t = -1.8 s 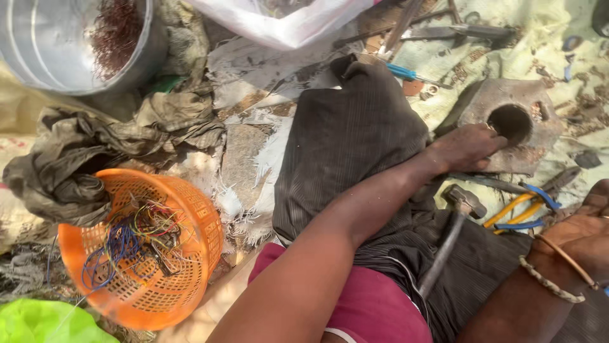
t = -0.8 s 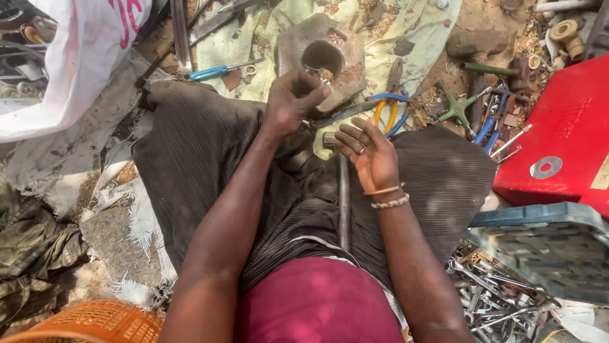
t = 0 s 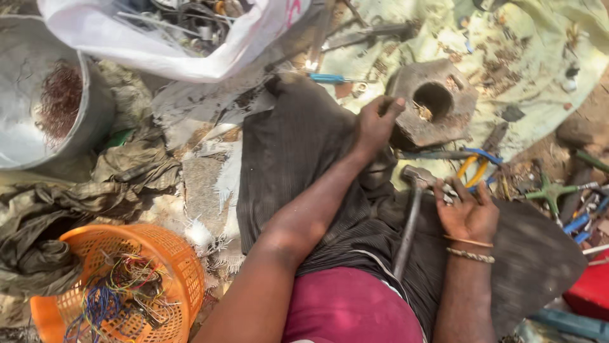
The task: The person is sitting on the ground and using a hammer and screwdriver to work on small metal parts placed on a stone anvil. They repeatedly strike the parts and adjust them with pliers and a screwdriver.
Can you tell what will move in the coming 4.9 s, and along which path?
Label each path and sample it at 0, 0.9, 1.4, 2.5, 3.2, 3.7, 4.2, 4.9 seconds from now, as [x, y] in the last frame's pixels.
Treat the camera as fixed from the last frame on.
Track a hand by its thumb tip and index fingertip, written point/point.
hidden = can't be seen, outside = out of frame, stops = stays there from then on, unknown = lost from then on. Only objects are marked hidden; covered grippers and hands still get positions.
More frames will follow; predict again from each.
small sledge hammer with metal handle: [411, 217] [417, 226] [423, 222] [422, 201] [429, 195] [453, 177] [470, 184] [472, 179]
small blue scrap piece: [469, 45] [469, 45] hidden [475, 49] outside hidden hidden hidden
left hand: [401, 103]/[400, 106] [413, 117]/[409, 117] [391, 185]/[379, 177] [462, 53]/[456, 47] outside [422, 126]/[423, 124] [438, 207]/[433, 205] [434, 193]/[423, 189]
right hand: [482, 185]/[462, 178] [388, 278]/[393, 263] [403, 263]/[413, 251] [426, 233]/[435, 228] [441, 221]/[445, 218] [487, 195]/[491, 192] [514, 183]/[521, 180] [506, 190]/[514, 188]

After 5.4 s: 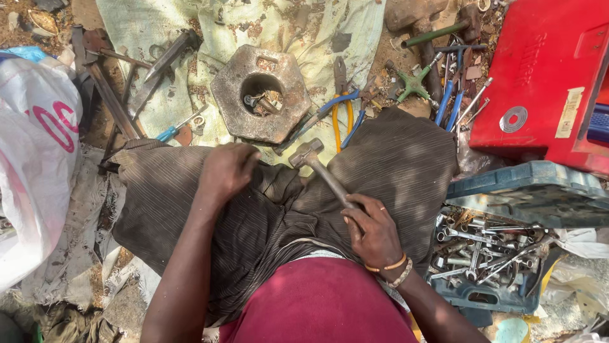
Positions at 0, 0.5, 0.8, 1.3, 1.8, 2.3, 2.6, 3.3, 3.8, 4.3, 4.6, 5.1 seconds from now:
small sledge hammer with metal handle: [328, 177] [330, 176] [319, 174] [321, 175] [330, 191] [335, 203] stops
small pronged metal part: hidden hidden hidden hidden hidden hidden hidden [296, 92] [323, 124] hidden hidden hidden
left hand: [257, 157]/[258, 155] [331, 177]/[326, 176] [333, 168]/[338, 153] [335, 168]/[339, 165] [268, 164]/[269, 151] [214, 100]/[214, 101] [212, 96]/[212, 101] [216, 95]/[219, 99] [228, 97]/[229, 100] [224, 98]/[229, 100] [219, 98]/[224, 100] [223, 95]/[231, 99]
right hand: [343, 220]/[341, 210] [342, 188]/[335, 176] [340, 198]/[333, 189] [336, 205]/[327, 190] [340, 246]/[334, 238] [302, 17]/outside outside [303, 85]/[291, 62] [326, 121]/[324, 109] [171, 235]/[168, 182] [258, 108]/[261, 77] [340, 16]/[343, 26]

